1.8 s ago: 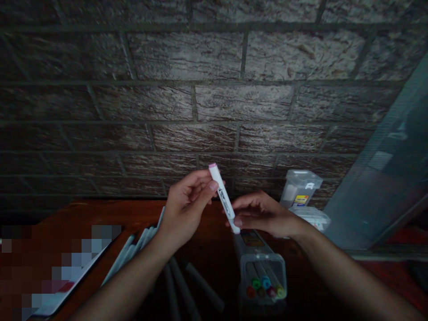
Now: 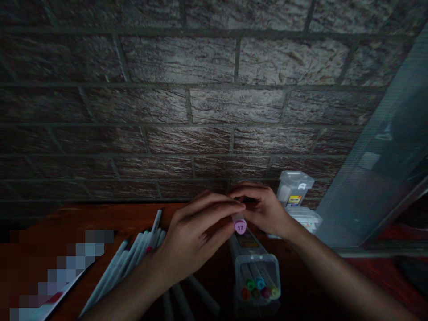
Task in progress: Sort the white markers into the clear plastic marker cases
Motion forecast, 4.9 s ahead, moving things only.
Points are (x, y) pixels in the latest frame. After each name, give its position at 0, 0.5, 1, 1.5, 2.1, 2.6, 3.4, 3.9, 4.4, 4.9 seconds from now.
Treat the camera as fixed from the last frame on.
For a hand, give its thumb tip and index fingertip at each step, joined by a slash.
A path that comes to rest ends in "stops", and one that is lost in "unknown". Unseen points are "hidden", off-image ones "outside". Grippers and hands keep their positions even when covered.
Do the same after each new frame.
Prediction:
white marker with pink ends: (238, 221) (240, 224) (241, 225) stops

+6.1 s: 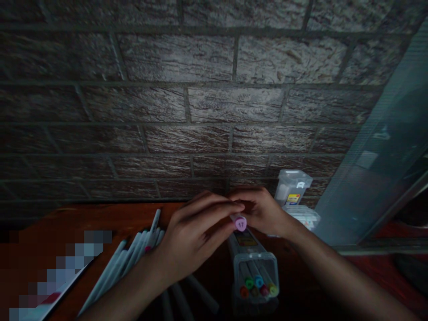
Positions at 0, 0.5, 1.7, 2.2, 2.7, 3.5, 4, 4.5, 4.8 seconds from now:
white marker with pink ends: (239, 220) (222, 188) (240, 218) (249, 195) (245, 184) (242, 228) (243, 215) (246, 190) (242, 205)
left hand: (236, 223)/(248, 212) (211, 183)/(204, 176) (231, 215)/(244, 214) (227, 209)/(230, 201) (223, 199)/(225, 191) (246, 231)/(259, 217) (242, 234)/(251, 227) (213, 196)/(213, 189) (231, 212)/(232, 209)
right hand: (228, 213)/(226, 213) (239, 200)/(234, 195) (239, 230)/(229, 220) (254, 198)/(257, 185) (258, 172)/(262, 175) (230, 211)/(231, 210) (237, 198)/(238, 198) (257, 198)/(261, 188) (241, 213)/(245, 206)

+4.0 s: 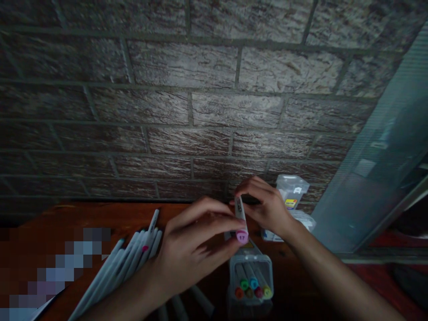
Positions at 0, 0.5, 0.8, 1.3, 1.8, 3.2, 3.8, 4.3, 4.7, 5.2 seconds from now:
white marker with pink ends: (241, 218) (244, 193) (240, 208) (234, 201) (232, 209) (233, 226) (233, 226) (237, 227) (240, 210) (256, 216)
left hand: (239, 235)/(248, 228) (213, 198)/(213, 191) (229, 214)/(231, 211) (232, 218)/(236, 217) (238, 217)/(245, 209) (221, 211)/(234, 207) (225, 215)/(238, 211) (228, 214)/(236, 212) (227, 215)/(232, 205) (236, 220)/(239, 213)
right hand: (236, 201)/(236, 201) (255, 201)/(258, 192) (239, 215)/(243, 209) (242, 213)/(235, 200) (245, 197)/(235, 189) (234, 236)/(226, 205) (235, 238)/(227, 219) (236, 234)/(228, 223) (252, 220)/(246, 208) (289, 220)/(287, 212)

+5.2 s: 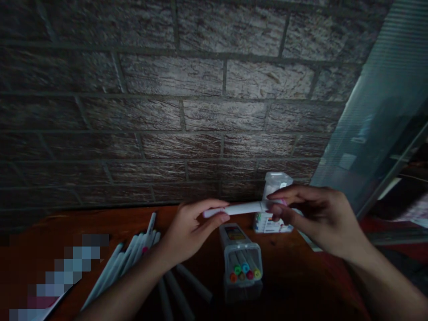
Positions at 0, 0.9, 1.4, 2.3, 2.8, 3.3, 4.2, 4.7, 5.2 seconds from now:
white marker with pink ends: (243, 209) (255, 224) (257, 241) (261, 279) (252, 270) (249, 263) (248, 259) stops
left hand: (228, 214)/(230, 208) (237, 228)/(241, 234) (235, 231)/(239, 227) (236, 236)/(242, 234) (236, 235)/(242, 234) (236, 235)/(242, 235) (212, 229)/(217, 229) (179, 251)/(190, 249) (187, 274)/(195, 264)
right hand: (269, 209)/(268, 203) (278, 214)/(275, 218) unknown

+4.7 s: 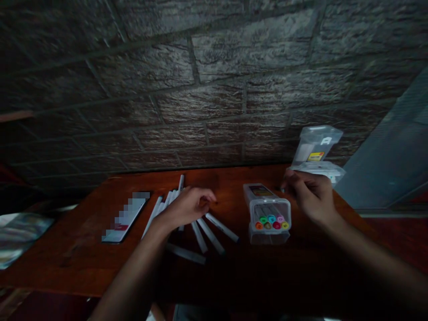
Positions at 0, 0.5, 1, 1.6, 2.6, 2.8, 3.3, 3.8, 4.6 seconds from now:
white marker with dark blue ends: (221, 226) (221, 226) (227, 224) (224, 212) (305, 176) (300, 180) (265, 176) (262, 172) (261, 180)
left hand: (207, 203)/(217, 202) (216, 220)/(222, 214) (217, 220)/(224, 218) (216, 210)/(218, 208) (283, 179)/(281, 191) (277, 186)/(281, 183) (241, 178)/(250, 174) (233, 177)/(244, 170) (246, 183)/(245, 181)
right hand: (288, 171)/(284, 189) (287, 172)/(282, 190) (286, 173)/(281, 191) (288, 171)/(281, 189) (294, 183)/(288, 164) (292, 179)/(290, 174) (284, 174)/(281, 178) (288, 170)/(281, 179) (285, 179)/(278, 178)

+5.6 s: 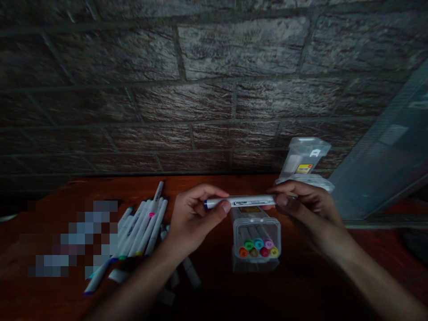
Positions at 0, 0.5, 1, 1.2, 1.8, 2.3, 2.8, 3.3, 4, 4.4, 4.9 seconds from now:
left hand: (230, 202)/(229, 199) (228, 201)/(231, 196) (222, 197)/(231, 190) (221, 198)/(232, 189) (215, 196)/(233, 186) (217, 195)/(231, 186) (228, 199)/(233, 192) (234, 202)/(235, 192) (236, 205)/(235, 196) stops
right hand: (275, 196)/(268, 197) (277, 193)/(270, 193) (278, 189)/(274, 193) (280, 187)/(274, 195) (280, 187)/(276, 197) (281, 187)/(275, 189) (274, 195)/(270, 189) (273, 189)/(268, 194) (270, 195)/(265, 185) (270, 197)/(266, 190) (270, 198)/(269, 194)

